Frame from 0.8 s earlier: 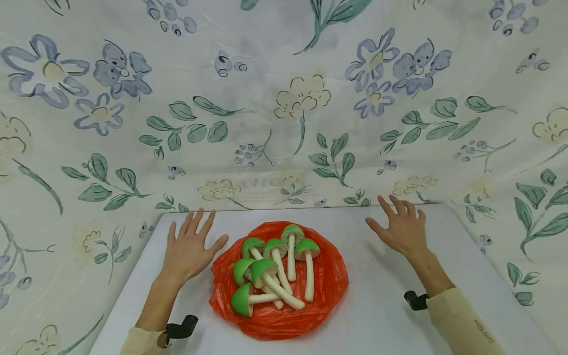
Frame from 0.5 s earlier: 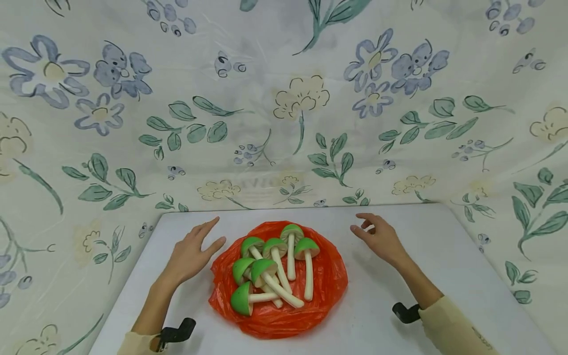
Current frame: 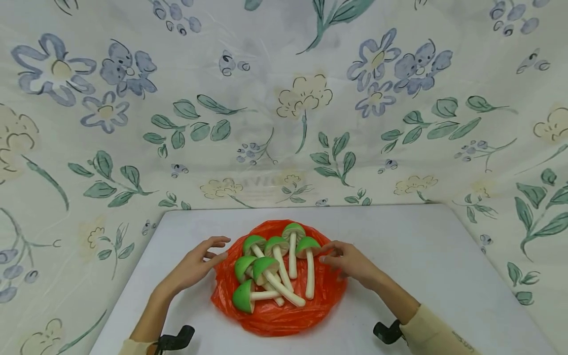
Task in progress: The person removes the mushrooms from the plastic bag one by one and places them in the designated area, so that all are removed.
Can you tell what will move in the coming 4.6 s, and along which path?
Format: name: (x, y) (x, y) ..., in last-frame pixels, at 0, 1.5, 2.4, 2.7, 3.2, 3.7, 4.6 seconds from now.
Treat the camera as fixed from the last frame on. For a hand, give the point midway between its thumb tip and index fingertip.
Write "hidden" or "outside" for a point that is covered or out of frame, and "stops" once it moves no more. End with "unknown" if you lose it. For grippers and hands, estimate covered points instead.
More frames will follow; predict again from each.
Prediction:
green-capped toy mushroom: (310, 262) (311, 257) (322, 238) (335, 226) (350, 227) (355, 231) (345, 231)
left hand: (216, 246) (221, 257) stops
right hand: (305, 254) (296, 262) (306, 244) (319, 231) (336, 229) (339, 234) (339, 234)

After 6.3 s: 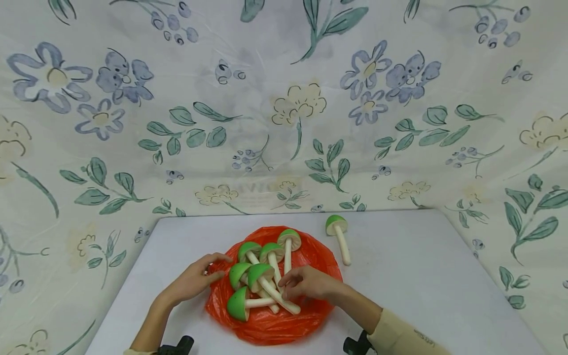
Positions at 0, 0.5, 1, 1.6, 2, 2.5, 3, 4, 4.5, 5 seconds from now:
green-capped toy mushroom: (270, 289) (270, 289) (270, 288) (270, 285) (272, 281) (282, 269) (297, 252) (327, 233) (344, 228) (357, 226)
right hand: (268, 288) (267, 298) (267, 297) (266, 294) (269, 290) (277, 278) (290, 263) (316, 243) (331, 235) (342, 234)

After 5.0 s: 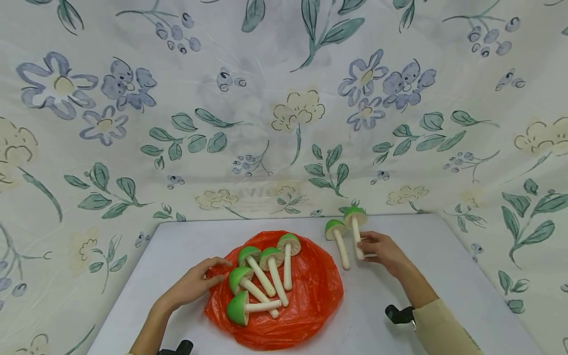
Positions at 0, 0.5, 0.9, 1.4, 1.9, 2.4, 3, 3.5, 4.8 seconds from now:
right hand: (342, 238) (346, 242) (346, 243) (345, 245) (346, 245) (337, 237) (289, 250) (276, 261) (274, 262)

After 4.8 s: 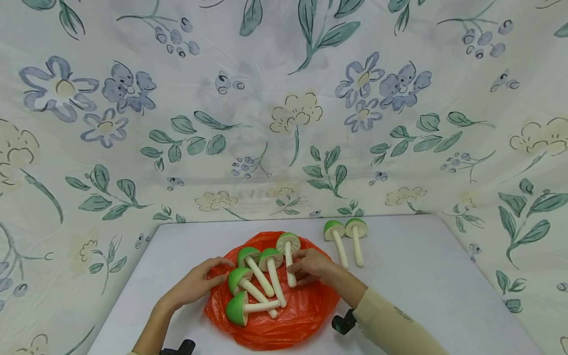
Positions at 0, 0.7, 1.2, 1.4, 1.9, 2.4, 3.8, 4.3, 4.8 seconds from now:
green-capped toy mushroom: (289, 257) (308, 241) (329, 234) (336, 230) (357, 225) (375, 226) (379, 238) stops
right hand: (273, 263) (293, 247) (313, 239) (323, 235) (344, 230) (359, 231) (366, 242) (367, 240) (340, 230)

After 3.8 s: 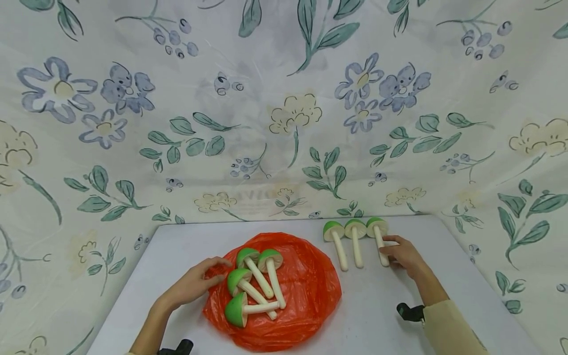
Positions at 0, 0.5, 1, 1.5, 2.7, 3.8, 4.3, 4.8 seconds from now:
green-capped toy mushroom: (273, 275) (273, 275) (273, 275) (273, 275) (273, 275) (277, 271) (285, 260) (300, 247)
right hand: (366, 243) (367, 241) (340, 231) (292, 250) (260, 282) (264, 277) (272, 267) (286, 254)

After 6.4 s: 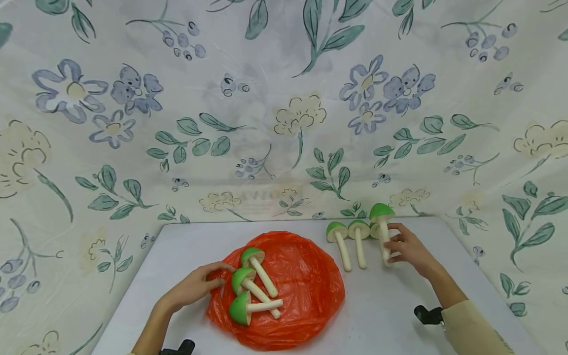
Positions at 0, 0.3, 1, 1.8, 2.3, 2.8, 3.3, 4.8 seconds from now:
green-capped toy mushroom: (384, 231) (391, 229) (408, 233) (404, 237) stops
right hand: (368, 233) (376, 233) (392, 239) (393, 246) (392, 247) (392, 247) (389, 234) (249, 271)

